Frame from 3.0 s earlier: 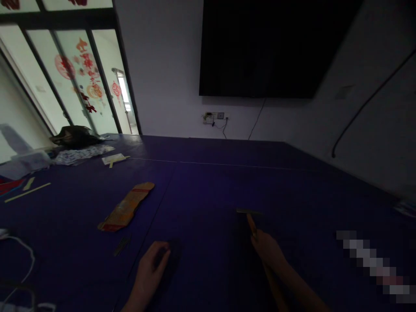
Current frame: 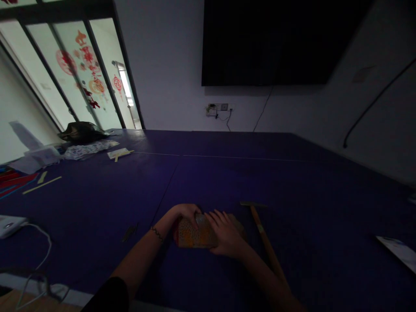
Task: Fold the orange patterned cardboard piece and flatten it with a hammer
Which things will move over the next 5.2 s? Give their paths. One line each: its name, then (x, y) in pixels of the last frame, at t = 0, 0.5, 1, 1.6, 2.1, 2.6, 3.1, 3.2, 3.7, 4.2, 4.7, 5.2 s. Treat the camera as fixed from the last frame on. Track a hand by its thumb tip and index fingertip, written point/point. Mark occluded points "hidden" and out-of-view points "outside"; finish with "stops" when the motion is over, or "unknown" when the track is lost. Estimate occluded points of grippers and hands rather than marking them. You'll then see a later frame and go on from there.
orange patterned cardboard piece: (207, 231) (208, 231) (211, 233) (210, 231) (212, 228) (212, 227) (214, 228) (214, 228) (214, 228) (214, 227) (209, 226) (206, 226)
left hand: (197, 233)/(201, 225) (193, 245)/(199, 217) (192, 246)/(200, 238) (192, 243)/(199, 235) (196, 240)/(203, 232) (182, 235)/(186, 228) (138, 235)/(137, 237) (137, 235)/(137, 238) (141, 232)/(140, 235) (206, 227)/(207, 227) (202, 227)/(204, 229) (222, 219)/(222, 215)
right hand: (212, 253)/(205, 217) (213, 248)/(207, 217) (229, 237)/(228, 215) (226, 254)/(220, 233) (226, 247)/(222, 229) (229, 243)/(227, 226) (237, 264)/(232, 259) (237, 263)/(231, 259) (237, 262)/(231, 258) (225, 242)/(220, 227) (220, 241)/(216, 226) (217, 239)/(223, 218)

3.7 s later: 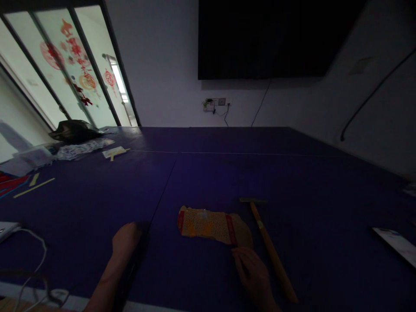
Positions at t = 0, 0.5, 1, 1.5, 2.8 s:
orange patterned cardboard piece: (214, 225) (213, 225) (209, 224) (205, 223) (205, 224)
left hand: (139, 233)/(139, 235) (205, 225)/(207, 225) (202, 225)/(204, 227) (221, 216)/(221, 213) (228, 223)/(230, 224)
right hand: (237, 259)/(231, 255) (225, 238)/(220, 224) (220, 238)/(216, 223) (217, 236)/(222, 215) (227, 234)/(234, 213)

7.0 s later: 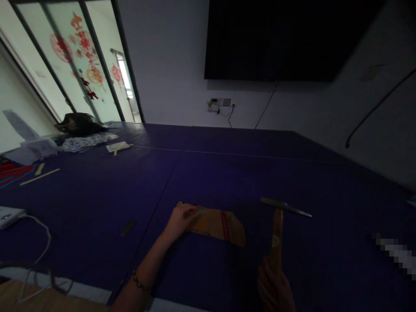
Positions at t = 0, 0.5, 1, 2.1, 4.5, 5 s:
wooden-handled hammer: (276, 246) (274, 244) (272, 245) (254, 244) hidden hidden
left hand: (195, 216)/(198, 212) (130, 230)/(133, 230) unknown
right hand: (265, 268)/(263, 266) (263, 271)/(263, 264) (262, 269)/(261, 264) (249, 265)/(248, 264) unknown

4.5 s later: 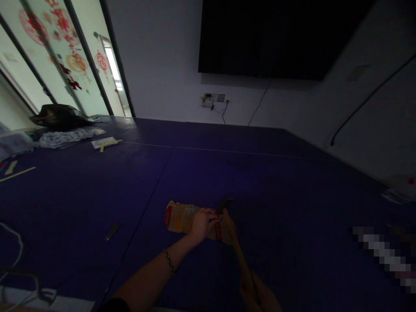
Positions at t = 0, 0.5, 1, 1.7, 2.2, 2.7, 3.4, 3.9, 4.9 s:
wooden-handled hammer: hidden hidden (252, 238) (266, 238) (261, 237) (257, 236) (251, 239) stops
left hand: (219, 220)/(221, 221) (219, 222)/(221, 223) (218, 222)/(220, 221) (182, 217)/(184, 216) (116, 232)/(118, 233) (116, 233)/(118, 236) (205, 211)/(207, 209) (214, 216)/(214, 217) (215, 220)/(217, 221)

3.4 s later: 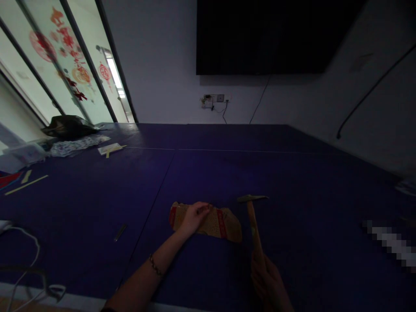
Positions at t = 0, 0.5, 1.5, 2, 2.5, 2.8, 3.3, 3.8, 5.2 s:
left hand: (209, 211)/(211, 209) (218, 215)/(218, 217) (219, 219)/(221, 221) (218, 216)/(221, 218) (216, 216)/(220, 217) (215, 216)/(219, 217) (216, 218)/(219, 219) (215, 217)/(218, 219) (217, 220)/(219, 222)

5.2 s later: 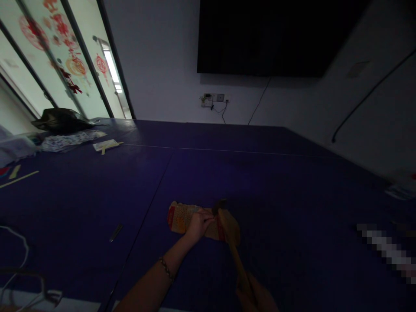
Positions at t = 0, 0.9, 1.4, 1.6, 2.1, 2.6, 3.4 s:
left hand: (215, 220)/(217, 223) (215, 220)/(216, 223) (213, 224)/(216, 218) (212, 225)/(213, 206) (146, 225)/(147, 223) (116, 239)/(120, 234) (113, 239)/(117, 239)

